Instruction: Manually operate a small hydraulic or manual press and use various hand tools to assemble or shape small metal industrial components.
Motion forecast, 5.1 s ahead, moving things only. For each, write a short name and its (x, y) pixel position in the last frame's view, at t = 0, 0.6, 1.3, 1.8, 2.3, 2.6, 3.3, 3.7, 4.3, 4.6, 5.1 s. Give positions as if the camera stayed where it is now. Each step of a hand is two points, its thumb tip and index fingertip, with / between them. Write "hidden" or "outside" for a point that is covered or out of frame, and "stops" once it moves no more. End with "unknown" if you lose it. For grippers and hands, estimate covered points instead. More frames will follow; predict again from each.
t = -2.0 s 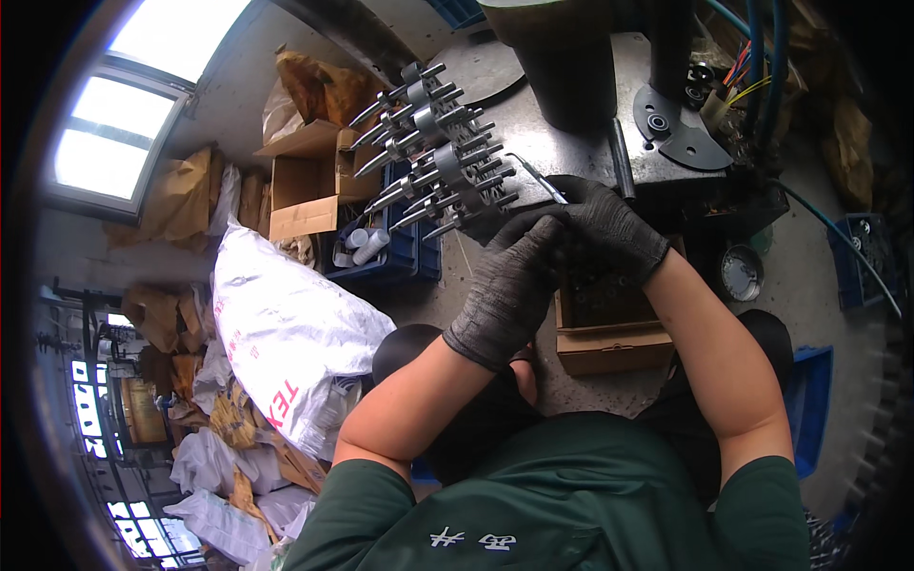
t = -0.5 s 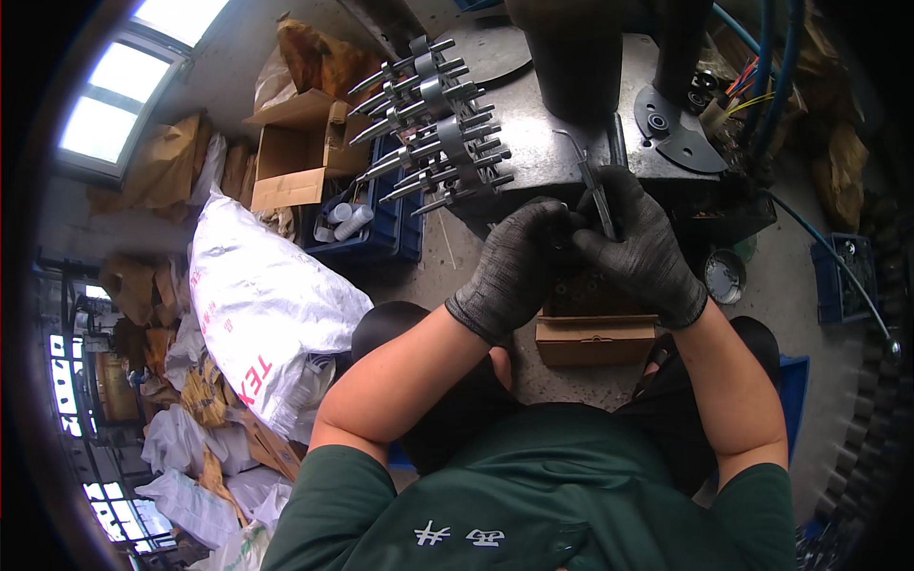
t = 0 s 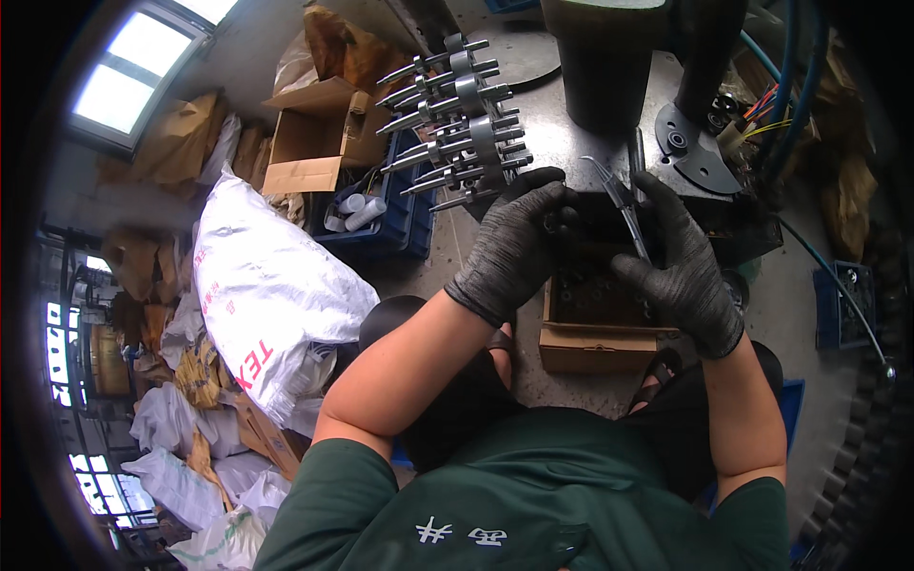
bent-nose circlip pliers: (618, 196) (615, 210) (616, 204) (571, 196) (566, 180) (558, 185) (633, 175) (644, 179) (642, 181) (642, 185) (656, 186)
bunch of small metal circlips: hidden (546, 220) (552, 221) (564, 242) (578, 265) (568, 263) hidden hidden hidden hidden (574, 259)
left hand: (556, 188)/(559, 178) (560, 222)/(570, 195) (565, 228)/(575, 201) (586, 239)/(599, 217) (580, 230)/(593, 217) (577, 227)/(592, 217) (581, 229)/(587, 212) (601, 237)/(600, 226) (602, 236)/(603, 225) (605, 240)/(605, 231) (595, 258)/(604, 228)
right hand: (621, 264)/(637, 177) (647, 251)/(627, 195) (626, 247)/(617, 195) (565, 221)/(554, 203) (566, 207)/(560, 202) (556, 211)/(551, 203) (606, 225)/(597, 201) (619, 241)/(617, 199) (616, 240)/(615, 203) (619, 242)/(618, 205) (632, 236)/(630, 202)

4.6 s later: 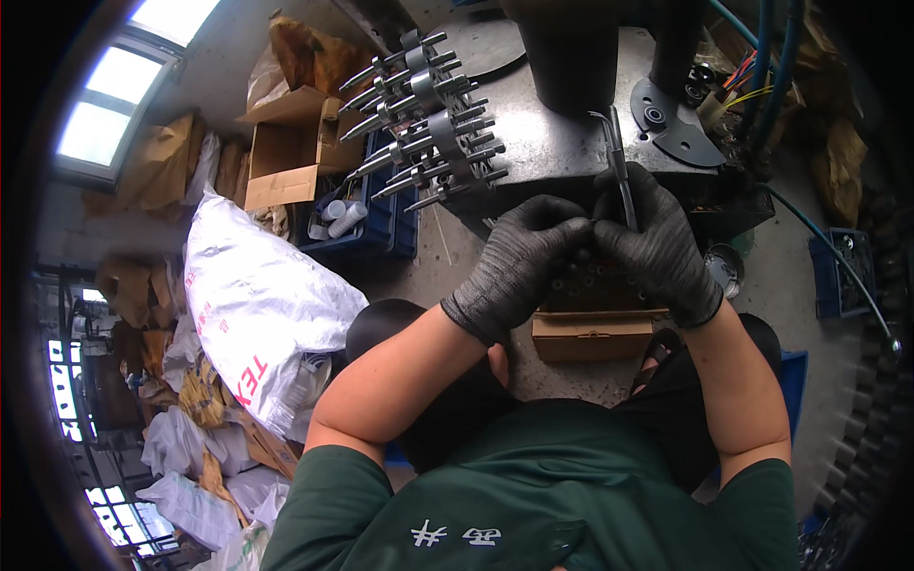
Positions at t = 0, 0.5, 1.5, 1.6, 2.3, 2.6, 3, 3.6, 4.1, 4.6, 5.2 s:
bent-nose circlip pliers: (618, 166) (632, 165) (627, 163) (618, 150) (573, 195) (569, 192) (565, 84) (513, 84) (513, 72) (506, 68) (512, 76)
bunch of small metal circlips: hidden (554, 248) (547, 228) (546, 225) (510, 204) (510, 204) (511, 201) (514, 196) (522, 201) stops
left hand: (584, 226)/(584, 216) (576, 246)/(582, 214) (586, 226)/(590, 211) (565, 220)/(564, 192) (534, 203)/(529, 173) (532, 207)/(530, 176) (526, 198)/(531, 172) (500, 169)/(526, 155) (515, 165)/(525, 150) (518, 164)/(532, 151) (523, 164)/(535, 150)
right hand: (599, 227)/(595, 188) (612, 220)/(607, 184) (601, 218)/(607, 180) (602, 212)/(597, 173) (622, 228)/(592, 176) (620, 220)/(588, 171) (591, 139)/(568, 92) (524, 120)/(512, 88) (536, 106)/(518, 74) (535, 104)/(517, 75) (532, 116)/(510, 76)

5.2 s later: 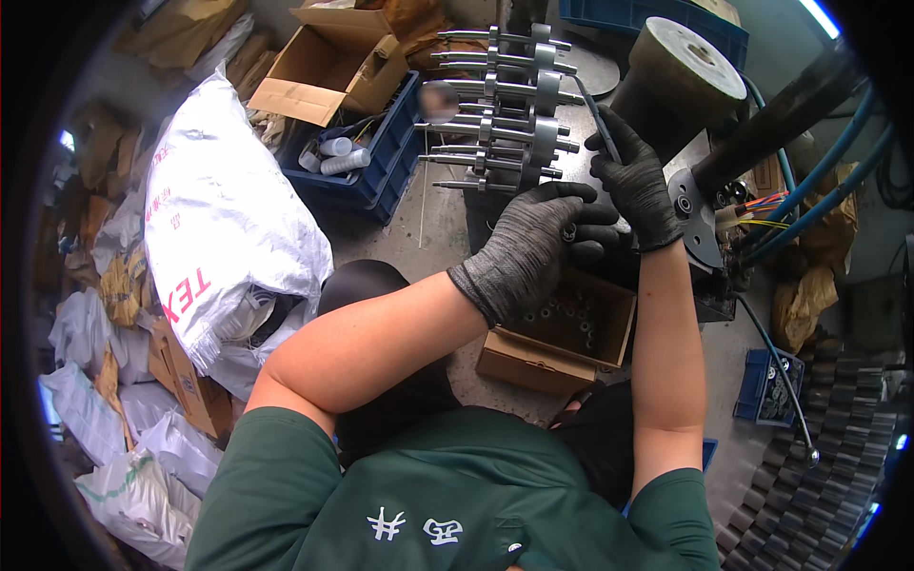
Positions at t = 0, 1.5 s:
bent-nose circlip pliers: (597, 114) (686, 229)
left hand: (584, 200)/(592, 191) (621, 254)/(624, 260)
right hand: (595, 157)/(593, 112) (635, 269)/(649, 238)

